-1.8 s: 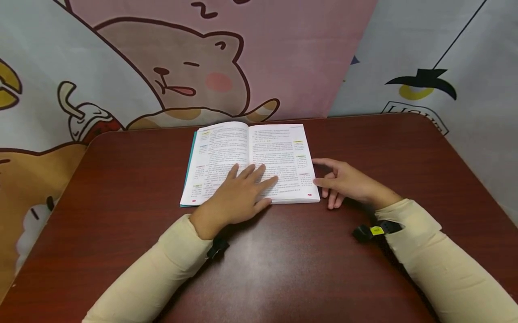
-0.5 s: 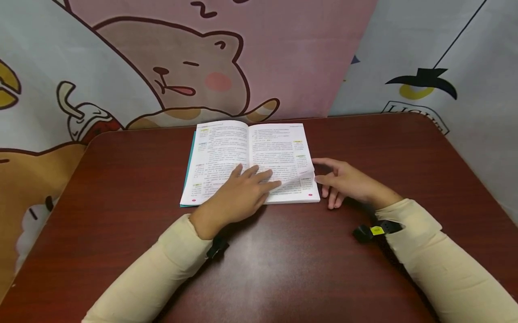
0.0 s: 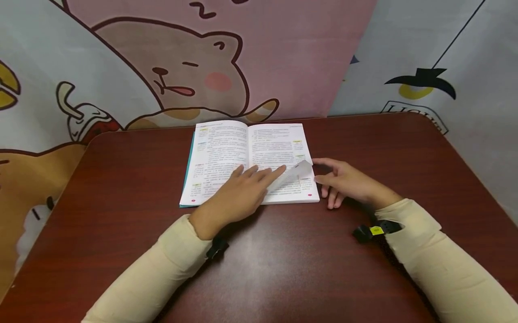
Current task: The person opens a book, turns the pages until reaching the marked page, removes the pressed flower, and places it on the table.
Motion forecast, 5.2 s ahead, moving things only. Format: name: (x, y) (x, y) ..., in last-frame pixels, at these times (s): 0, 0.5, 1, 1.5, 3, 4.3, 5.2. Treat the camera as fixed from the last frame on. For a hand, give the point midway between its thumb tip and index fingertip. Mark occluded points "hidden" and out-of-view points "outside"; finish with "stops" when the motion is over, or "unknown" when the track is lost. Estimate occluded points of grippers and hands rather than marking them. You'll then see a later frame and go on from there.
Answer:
left hand: (282, 179) (284, 177) (283, 182) (280, 182) (277, 180) (267, 179) (263, 177)

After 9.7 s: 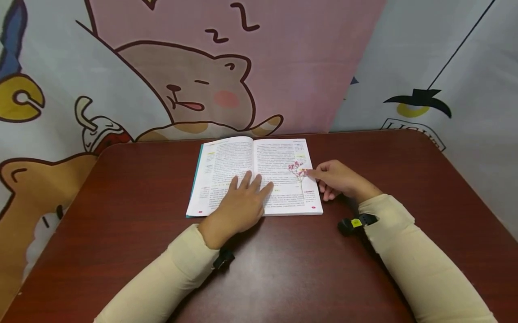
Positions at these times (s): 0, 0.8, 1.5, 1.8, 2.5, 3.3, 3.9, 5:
pink pressed flower sprig: (299, 173) (299, 173) (303, 175) (305, 175) (306, 175) (322, 178) (334, 181) (331, 178)
right hand: (317, 179) (317, 177) (318, 178) (318, 179) (320, 175) (335, 177) (344, 179) (343, 178)

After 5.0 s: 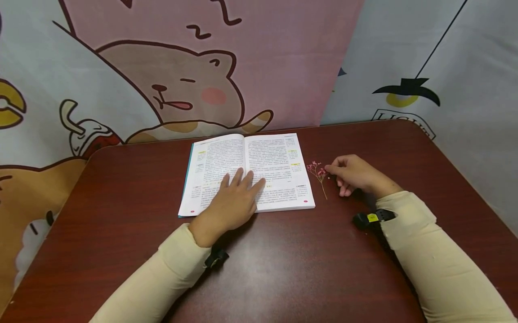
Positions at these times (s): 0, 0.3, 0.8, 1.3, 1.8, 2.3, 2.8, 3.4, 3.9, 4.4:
paperback book with teal cover: (246, 174) (246, 174) (246, 174) (246, 174) (246, 174) (245, 173) (246, 171) (250, 170) (255, 168) (258, 167)
right hand: (334, 171) (334, 171) (326, 175) (318, 188) (316, 194) stops

